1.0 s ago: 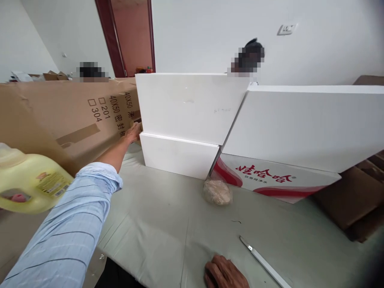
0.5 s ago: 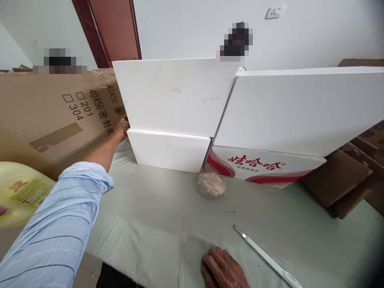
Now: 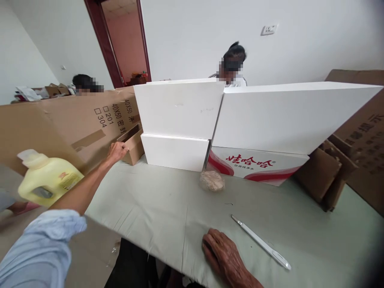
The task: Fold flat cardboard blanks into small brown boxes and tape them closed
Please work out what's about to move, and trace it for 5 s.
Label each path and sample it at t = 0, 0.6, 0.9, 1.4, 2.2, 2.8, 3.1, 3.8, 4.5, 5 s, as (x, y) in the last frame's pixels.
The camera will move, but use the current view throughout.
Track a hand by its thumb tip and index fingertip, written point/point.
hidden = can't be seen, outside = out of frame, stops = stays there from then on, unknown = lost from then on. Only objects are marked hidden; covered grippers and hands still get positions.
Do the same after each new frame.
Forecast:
small brown cardboard box: (132, 146) (130, 208) (147, 213) (157, 238) (174, 252) (181, 243) (174, 244) (173, 246) (172, 254) (174, 254)
white utility knife: (262, 243) (262, 243) (262, 243) (262, 243) (262, 243) hidden hidden (233, 249) (199, 268) (216, 266)
left hand: (129, 148)/(128, 151) (99, 233)/(96, 239) (110, 248)/(111, 200) outside/(135, 232) (135, 287)/(141, 224) (145, 276)/(136, 219) (139, 279)/(128, 237) (136, 278)/(127, 247) (138, 285)/(130, 247) (136, 284)/(130, 243)
right hand: (206, 241)/(206, 248) (196, 235)/(193, 225) (177, 222)/(179, 195) (184, 257)/(185, 229) (208, 251)/(205, 226) (207, 206)/(220, 222) (228, 220)/(231, 223) (246, 271)/(247, 269) outside/(214, 279) (220, 272)/(245, 279)

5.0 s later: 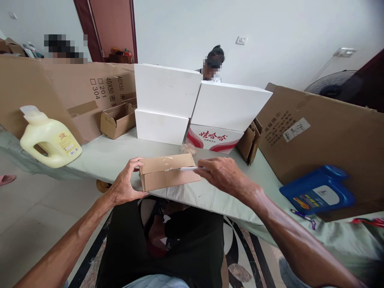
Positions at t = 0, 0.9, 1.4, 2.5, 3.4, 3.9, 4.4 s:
small brown cardboard box: (169, 172) (169, 176) (168, 182) (165, 171) (167, 175) (164, 176) (171, 173)
white utility knife: (192, 169) (219, 186) stops
left hand: (146, 190)/(144, 166) (143, 193)/(146, 166) (148, 194)/(151, 169) unknown
right hand: (194, 166)/(204, 172) (196, 174)/(197, 161) (182, 190)/(184, 177) (184, 171)/(185, 169) (183, 168)/(185, 168) (177, 174)/(181, 176) (189, 172)/(191, 162)

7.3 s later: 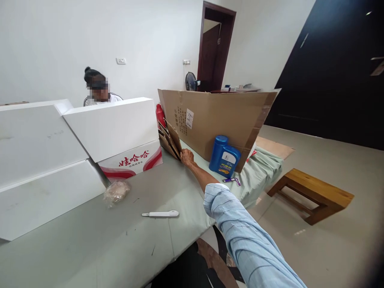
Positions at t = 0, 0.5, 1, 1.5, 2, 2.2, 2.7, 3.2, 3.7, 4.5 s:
small brown cardboard box: (174, 141) (175, 140) (179, 136) stops
right hand: (177, 155)/(181, 152) (180, 154)/(182, 152) (167, 158)/(168, 156) (166, 210)/(164, 204) (164, 209)/(164, 204) (157, 210)/(158, 201) (108, 279)/(110, 237) outside/(109, 258) (98, 259)/(103, 223) (85, 258)/(89, 238)

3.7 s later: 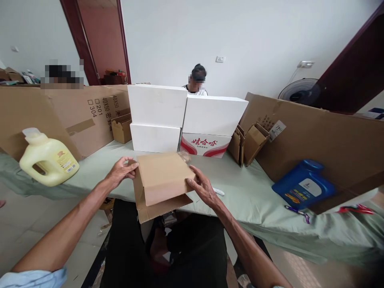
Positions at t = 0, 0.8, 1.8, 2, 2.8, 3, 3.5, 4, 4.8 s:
strip of clear tape: hidden hidden hidden (164, 192) (164, 192) (171, 178) stops
left hand: (142, 163)/(134, 160) (148, 189)/(154, 187) (145, 186)/(148, 172) (137, 194)/(147, 173) (148, 182)/(151, 171) (147, 182)/(153, 174) (149, 182)/(152, 178) (150, 182)/(152, 182) (149, 174)/(146, 180)
right hand: (186, 179)/(187, 167) (180, 174)/(177, 170) (179, 164)/(180, 170) (177, 165)/(180, 172) (168, 177)/(167, 172) (168, 177)/(168, 173) (168, 177)/(166, 169) (169, 175)/(166, 166) (172, 174)/(175, 178)

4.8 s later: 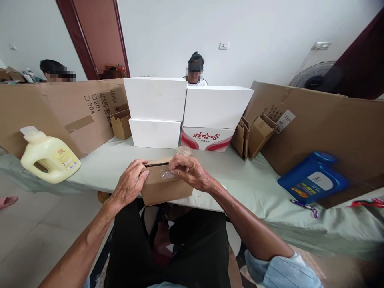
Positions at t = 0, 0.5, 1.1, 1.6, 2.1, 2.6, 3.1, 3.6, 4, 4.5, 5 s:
strip of clear tape: (169, 174) (201, 164) (195, 150) (184, 151) hidden hidden hidden hidden hidden hidden hidden
left hand: (148, 170)/(145, 177) (146, 167)/(142, 175) (139, 189)/(145, 186) unknown
right hand: (169, 170)/(173, 174) (208, 153)/(206, 155) (196, 147)/(198, 149) (188, 150)/(188, 150) (184, 150)/(184, 152) (190, 145)/(186, 145) (182, 193)/(179, 180) (186, 191)/(185, 179) (188, 188)/(190, 176) (174, 185)/(177, 175) (182, 185)/(191, 175)

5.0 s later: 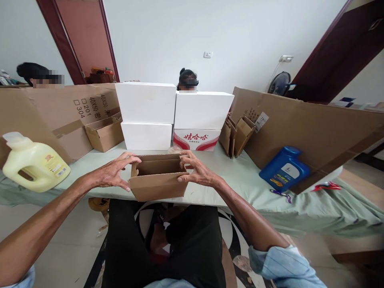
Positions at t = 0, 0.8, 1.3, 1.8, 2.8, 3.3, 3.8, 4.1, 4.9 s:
small brown cardboard box: (158, 177) (159, 177) (165, 180) (285, 136) (226, 139) (227, 135) stops
small brown cardboard box: (105, 133) (105, 133) (105, 133) (105, 133) (105, 133) (105, 133) (105, 133) (108, 133) (104, 144)
white utility knife: (203, 181) (203, 181) (203, 181) (203, 181) (203, 181) (203, 181) (198, 177) (203, 178) (210, 175)
left hand: (133, 188)/(142, 164) (141, 168)/(125, 157) (147, 164)/(132, 153) (143, 169)/(138, 162) unknown
right hand: (176, 181)/(184, 172) (181, 178)/(180, 171) (189, 200)/(190, 204) (272, 169)/(270, 178) (226, 153)/(224, 153) (225, 152)/(224, 156) (199, 180)/(199, 177) (202, 181)/(202, 177) (211, 178)/(210, 177)

